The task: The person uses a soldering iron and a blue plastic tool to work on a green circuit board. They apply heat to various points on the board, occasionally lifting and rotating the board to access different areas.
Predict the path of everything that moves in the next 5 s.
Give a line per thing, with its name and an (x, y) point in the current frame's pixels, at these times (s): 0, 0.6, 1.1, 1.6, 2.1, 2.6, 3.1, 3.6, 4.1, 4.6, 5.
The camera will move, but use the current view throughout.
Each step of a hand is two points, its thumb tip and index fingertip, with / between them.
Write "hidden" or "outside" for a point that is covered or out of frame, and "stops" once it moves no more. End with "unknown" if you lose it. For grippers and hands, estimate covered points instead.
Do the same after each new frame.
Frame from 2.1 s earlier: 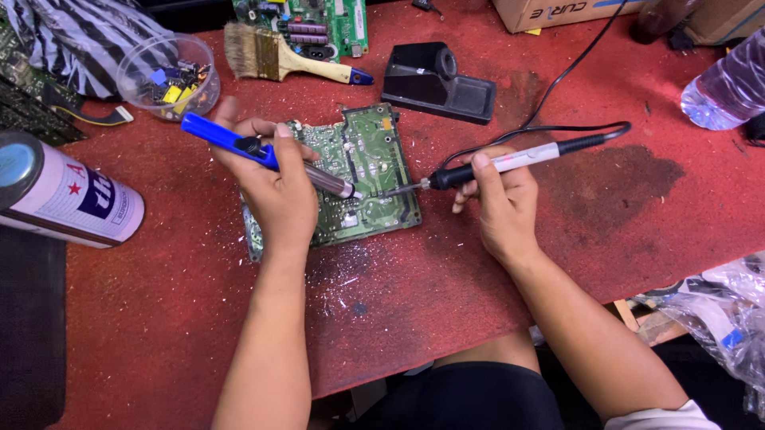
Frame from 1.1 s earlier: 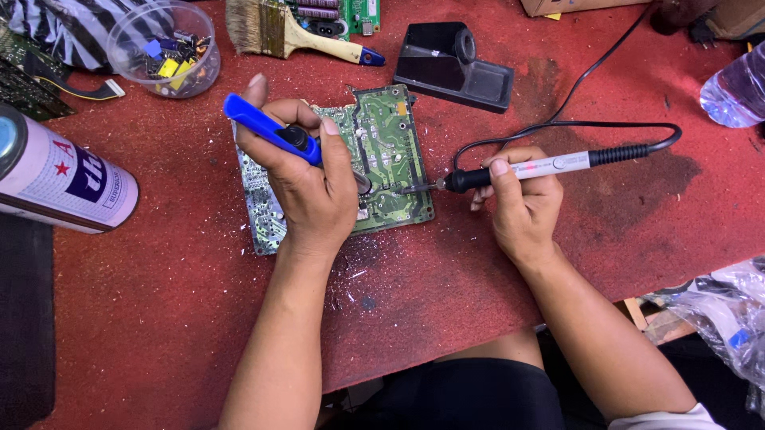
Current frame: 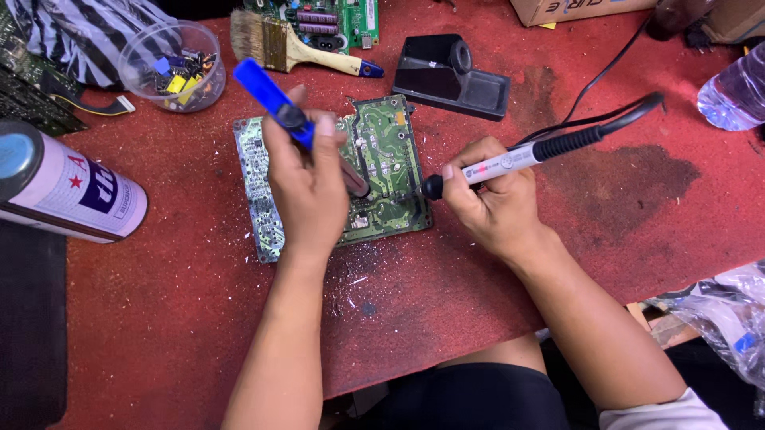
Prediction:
blue and silver desoldering pump: (306, 134) (315, 139) (318, 139) (325, 141) (329, 141) (329, 141) (331, 142) (327, 145) (331, 144) (423, 161) (255, 151)
white and black soldering iron: (488, 170) (506, 181) (509, 181) (509, 198) (508, 207) (500, 259) (488, 270) (486, 273) (494, 263) (541, 224) (529, 226)
left hand: (323, 124)/(303, 95) (327, 131)/(315, 102) (332, 134)/(318, 104) (341, 138)/(328, 105) (345, 142)/(331, 108) (345, 137)/(332, 105) (349, 139)/(336, 105) (340, 140)/(336, 115) (347, 142)/(338, 113) (430, 172)/(427, 134) (166, 151)/(272, 145)
right hand: (447, 165)/(451, 173) (469, 172)/(466, 181) (473, 173)/(472, 180) (472, 191)/(471, 192) (471, 198)/(467, 198) (472, 246)/(472, 239) (467, 262)/(466, 254) (461, 264)/(457, 256) (468, 254)/(464, 245) (515, 208)/(511, 207) (503, 211)/(501, 210)

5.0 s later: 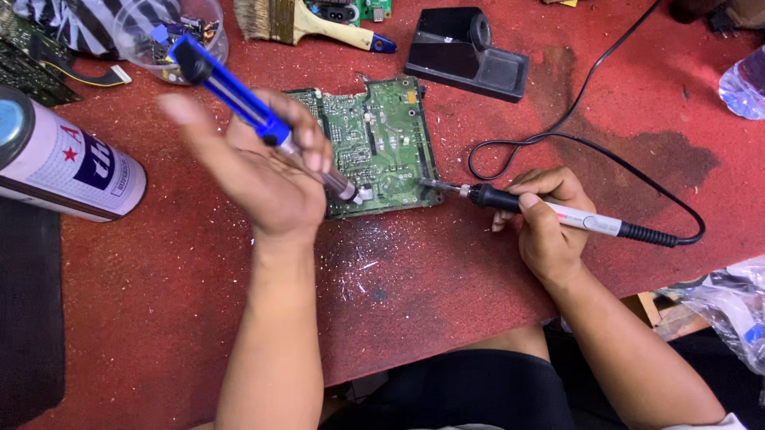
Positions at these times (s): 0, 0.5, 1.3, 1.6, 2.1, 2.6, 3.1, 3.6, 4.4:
blue and silver desoldering pump: (268, 123) (291, 133) (337, 131) (342, 132) (340, 130) (315, 117) (319, 119) (319, 119) (329, 120)
white and black soldering iron: (550, 211) (535, 209) (529, 209) (527, 214) (523, 224) stops
left hand: (171, 119)/(285, 117) (262, 92)/(281, 44) (323, 113)/(352, 93) (329, 116)/(357, 93) (323, 116)/(356, 94) (305, 110)/(312, 79) (315, 113)/(322, 84) (316, 114)/(326, 83) (337, 120)/(345, 85)
right hand: (524, 196)/(521, 195) (510, 194)/(509, 191) (505, 194)/(504, 194) (500, 199)/(496, 197) (495, 208)/(492, 206) (498, 209)/(500, 211) (497, 211)/(499, 213) (495, 214)/(500, 215) (496, 211)/(491, 207)

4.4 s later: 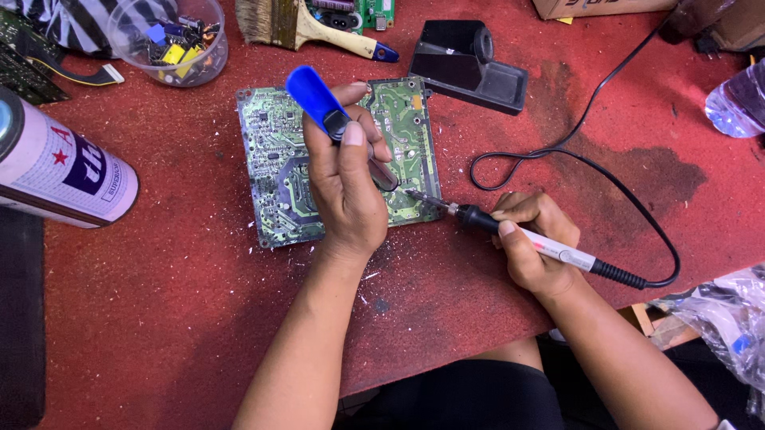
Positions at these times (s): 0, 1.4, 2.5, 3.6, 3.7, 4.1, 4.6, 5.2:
blue and silver desoldering pump: (342, 129) (348, 130) (348, 129) (343, 132) (345, 132) (483, 137) (313, 133) (303, 134)
white and black soldering iron: (526, 238) (533, 222) (528, 235) (529, 230) (531, 228) (579, 210) (564, 211) (546, 212)
left hand: (350, 129)/(358, 94) (356, 131)/(363, 94) (356, 131)/(366, 94) (344, 133)/(354, 99) (346, 132)/(356, 97) (486, 150)/(490, 90) (225, 124)/(341, 127) (276, 112)/(285, 76)
right hand: (502, 223)/(496, 219) (508, 196)/(507, 209) (494, 209)/(501, 219) (498, 208)/(503, 215) (500, 204)/(505, 214) (552, 184)/(550, 199) (537, 182)/(543, 203) (517, 188)/(524, 201)

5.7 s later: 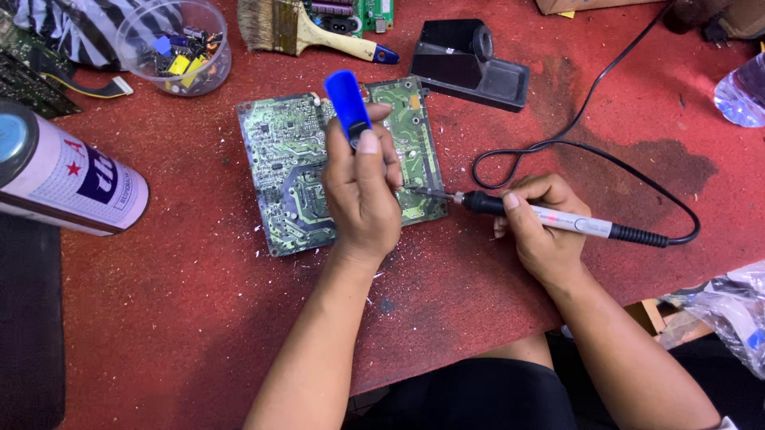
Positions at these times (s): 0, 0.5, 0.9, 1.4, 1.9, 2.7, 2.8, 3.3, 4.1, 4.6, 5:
blue and silver desoldering pump: (361, 135) (359, 136) (359, 135) (360, 136) (363, 135) (365, 136) (365, 136) (368, 137) (331, 136) (311, 142) (285, 152)
white and black soldering iron: (539, 215) (534, 226) (526, 243) (531, 232) (536, 221) (540, 203) (540, 205) (541, 210) (535, 224) stops
left hand: (366, 138)/(386, 113) (362, 138)/(383, 114) (362, 139)/(383, 115) (363, 140)/(384, 117) (368, 142)/(389, 120) (370, 144)/(391, 119) (370, 143)/(391, 119) (371, 142)/(392, 120) (332, 137)/(342, 103) (287, 118)/(278, 99) (244, 120)/(256, 111)
right hand: (507, 202)/(513, 208) (497, 207)/(503, 213) (487, 223)/(496, 226) (499, 213)/(503, 223) (502, 201)/(505, 213) (513, 181)/(513, 201) (513, 183)/(515, 201) (510, 188)/(513, 206) (503, 204)/(511, 219) stops

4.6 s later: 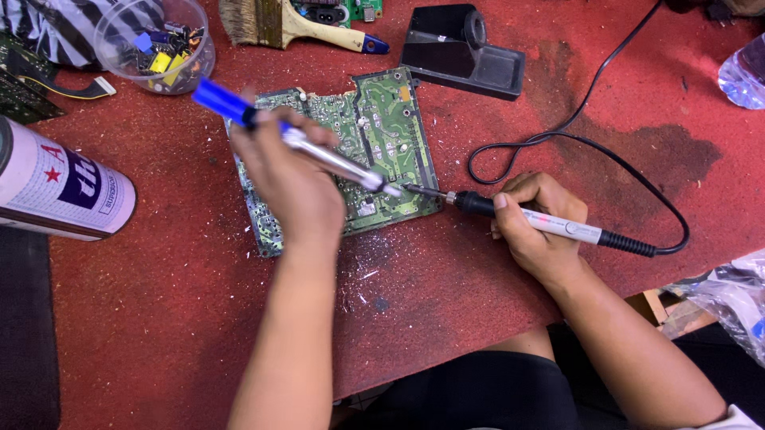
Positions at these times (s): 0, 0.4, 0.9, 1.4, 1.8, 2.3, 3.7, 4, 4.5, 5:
blue and silver desoldering pump: (296, 140) (272, 150) (261, 128) (312, 123) (317, 123) (322, 123) (323, 123) (328, 126) (315, 128) (315, 129)
left hand: (270, 116)/(259, 95) (228, 118)/(239, 109) (222, 107)/(231, 93) (325, 116)/(291, 84) (331, 121)/(289, 80) (338, 122)/(298, 80) (340, 122)/(302, 80) (346, 124)/(306, 81) (332, 126)/(285, 84) (330, 125)/(287, 87)

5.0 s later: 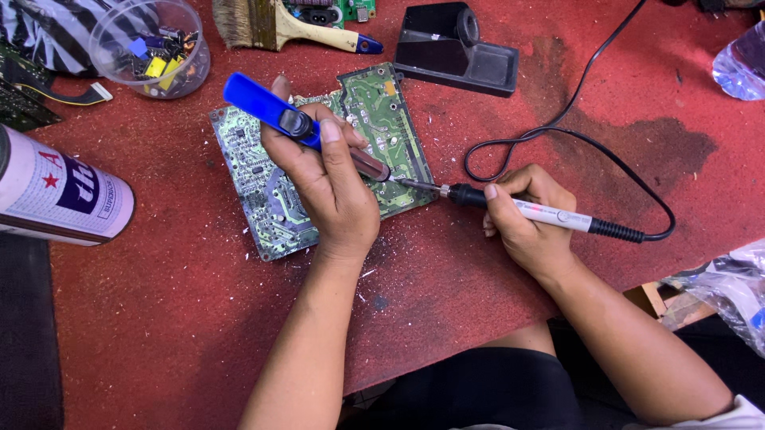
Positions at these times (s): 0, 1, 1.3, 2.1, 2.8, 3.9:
blue and silver desoldering pump: (308, 129) (314, 128) (416, 117) (261, 153) (293, 134) (323, 136)
white and black soldering iron: (521, 208) (523, 207) (567, 195) (543, 201) (521, 201) (522, 202)
left hand: (323, 126)/(280, 88) (330, 128)/(289, 88) (423, 136)/(406, 82) (183, 112)/(278, 154) (282, 128)/(290, 94) (321, 139)/(337, 105)
right hand: (489, 185)/(502, 203) (490, 185)/(502, 202) (538, 167)/(536, 186) (511, 177)/(522, 195) (487, 185)/(496, 185) (487, 184)/(497, 191)

